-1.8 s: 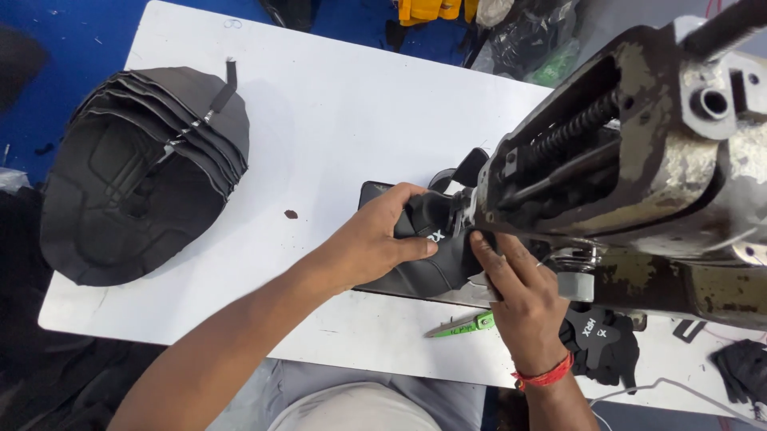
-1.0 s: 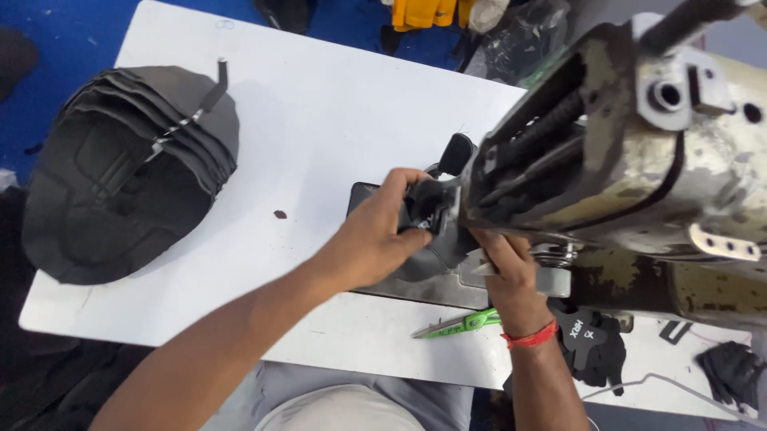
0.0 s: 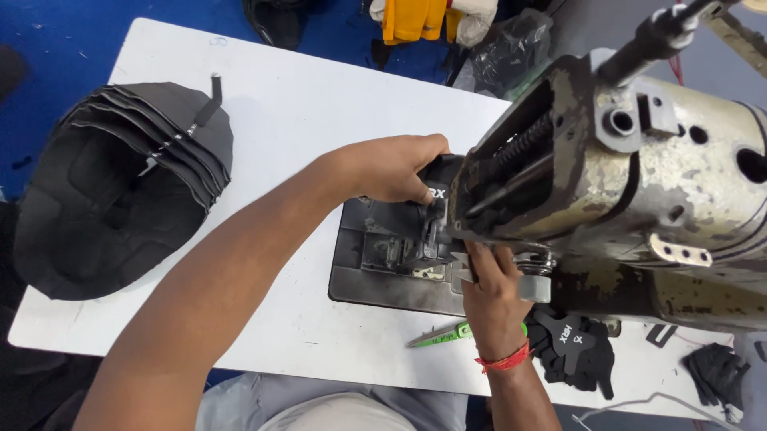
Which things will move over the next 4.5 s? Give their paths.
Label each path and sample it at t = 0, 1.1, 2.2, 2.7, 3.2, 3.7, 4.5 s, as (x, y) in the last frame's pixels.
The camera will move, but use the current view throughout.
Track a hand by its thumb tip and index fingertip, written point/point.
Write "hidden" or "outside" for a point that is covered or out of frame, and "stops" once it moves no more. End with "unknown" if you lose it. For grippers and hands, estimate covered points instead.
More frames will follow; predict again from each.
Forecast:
black shoe upper: (443, 182) (428, 199) (430, 205) (427, 209) (426, 211) stops
left hand: (431, 201)/(442, 167) (408, 146)/(411, 174) (420, 154)/(418, 170) (414, 153)/(417, 148) (404, 189)/(420, 167) (422, 187)/(421, 174) (401, 196)/(407, 171)
right hand: (472, 258)/(470, 238) (428, 358)/(428, 337) (429, 368)/(430, 343) stops

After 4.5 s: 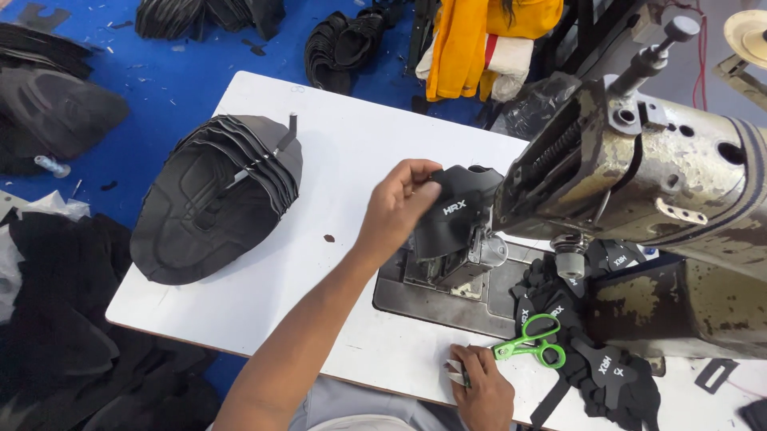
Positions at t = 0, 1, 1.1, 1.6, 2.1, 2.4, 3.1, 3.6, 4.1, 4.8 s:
left hand: (436, 192)/(441, 173) (455, 205)/(444, 180) (455, 205)/(446, 186) (457, 205)/(446, 180) (459, 206)/(443, 171) (457, 191)/(448, 171) (442, 177)/(446, 176) (427, 168)/(446, 170) (451, 197)/(449, 177) (437, 187)/(449, 176)

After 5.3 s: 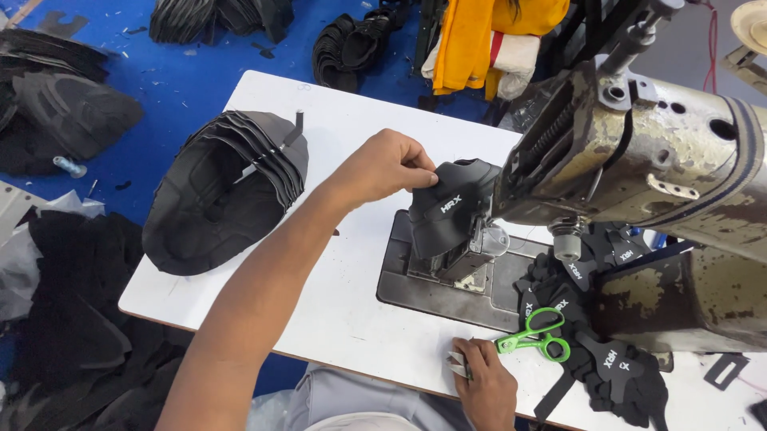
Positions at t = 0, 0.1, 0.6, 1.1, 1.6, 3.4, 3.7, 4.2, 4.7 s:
black shoe upper: hidden hidden hidden hidden hidden (314, 267) (314, 267) (413, 361) (481, 356)
black HRX logo patch: hidden hidden hidden hidden hidden (477, 347) (475, 358) (510, 411) (546, 369)
small thread snips: (461, 365) (460, 364) (458, 362) hidden hidden (504, 363) (504, 376) (556, 414) (609, 381)
left hand: (435, 178)/(431, 179) (431, 180)/(429, 180) (436, 193)/(443, 170) (426, 170)/(432, 149) (196, 210)/(178, 202) outside/(478, 395) (391, 286)/(346, 247) (372, 377)/(390, 362) (462, 362)/(456, 319)
right hand: (455, 364)/(458, 341) (454, 364)/(458, 341) (455, 361)/(458, 336) (562, 262)/(578, 261) (572, 269)/(591, 258) (478, 360)/(481, 358) (480, 366)/(491, 358) (521, 396)/(520, 394) (556, 362)/(555, 365)

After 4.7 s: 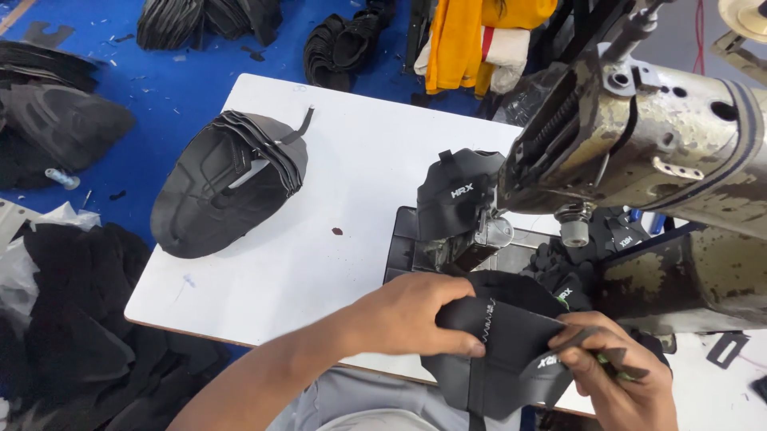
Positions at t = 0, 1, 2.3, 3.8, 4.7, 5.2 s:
black shoe upper: (497, 345) (488, 337) (480, 336) (477, 338) (465, 277) (460, 240)
black HRX logo patch: (556, 357) (485, 356) (477, 333) (474, 335) (462, 275) (455, 248)
small thread snips: (618, 365) (545, 373) (552, 311) (540, 319) (516, 258) (508, 227)
left hand: (477, 353)/(467, 312) (479, 329)/(480, 319) (477, 313)/(467, 317) (479, 317)/(462, 316) (463, 252)/(454, 261) (457, 229)/(452, 238)
right hand: (565, 350)/(565, 352) (497, 362)/(513, 341) (506, 308)/(516, 301) (499, 314)/(522, 311) (471, 272)/(507, 247) (467, 249)/(487, 215)

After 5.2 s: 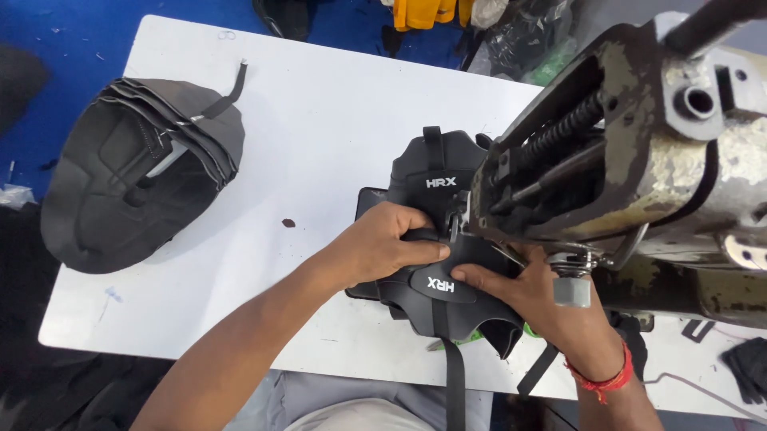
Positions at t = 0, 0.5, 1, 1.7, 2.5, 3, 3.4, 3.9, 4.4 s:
black shoe upper: (449, 287) (449, 289) (451, 274) (448, 276) (441, 262) (449, 264) (449, 263) (449, 262) (439, 260)
black HRX logo patch: (443, 277) (443, 276) (447, 264) (440, 264) (445, 227) (444, 224) (445, 225) (447, 226) (448, 216)
small thread snips: (509, 255) (512, 251) hidden hidden (504, 260) (504, 261) (514, 270) (512, 270) (505, 263)
left hand: (445, 253)/(439, 258) (444, 251)/(439, 256) (439, 264)/(428, 260) (433, 268)/(433, 258) (441, 217)/(467, 180) (450, 238)/(434, 176) (440, 262)/(442, 184) (439, 251)/(448, 194) (440, 248)/(449, 197)
right hand: (458, 283)/(484, 235) (458, 279)/(484, 231) (502, 255)/(468, 238) (484, 277)/(482, 255) (460, 264)/(484, 243) (467, 256)/(501, 236) (473, 259)/(507, 261) (482, 267)/(505, 241) (482, 251)/(503, 222)

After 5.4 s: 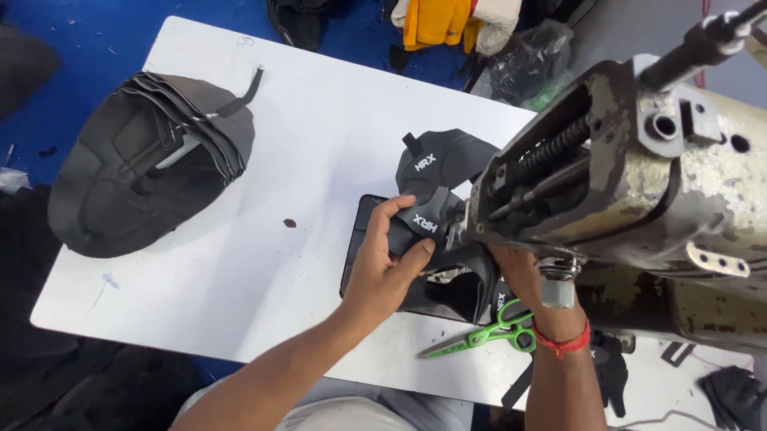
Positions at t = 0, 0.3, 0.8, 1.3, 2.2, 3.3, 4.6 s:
black shoe upper: (441, 162) (441, 162) (441, 162) (441, 162) (441, 162) (382, 171) (337, 92)
black shoe upper: (434, 257) (437, 259) (435, 257) (440, 252) (431, 278) (425, 292) (435, 288)
black HRX logo patch: (428, 217) (431, 216) (430, 215) (433, 213) (431, 250) hidden (440, 266)
left hand: (430, 243)/(415, 202) (432, 262)/(417, 201) (433, 257)/(414, 199) (436, 252)/(413, 195) (427, 245)/(415, 231) (351, 243)/(333, 232) (389, 240)/(366, 189)
right hand: (511, 236)/(489, 208) (494, 224)/(487, 192) (502, 215)/(490, 189) (508, 209)/(490, 191) (583, 290)/(583, 285) (403, 254)/(433, 243) (475, 302)/(487, 283)

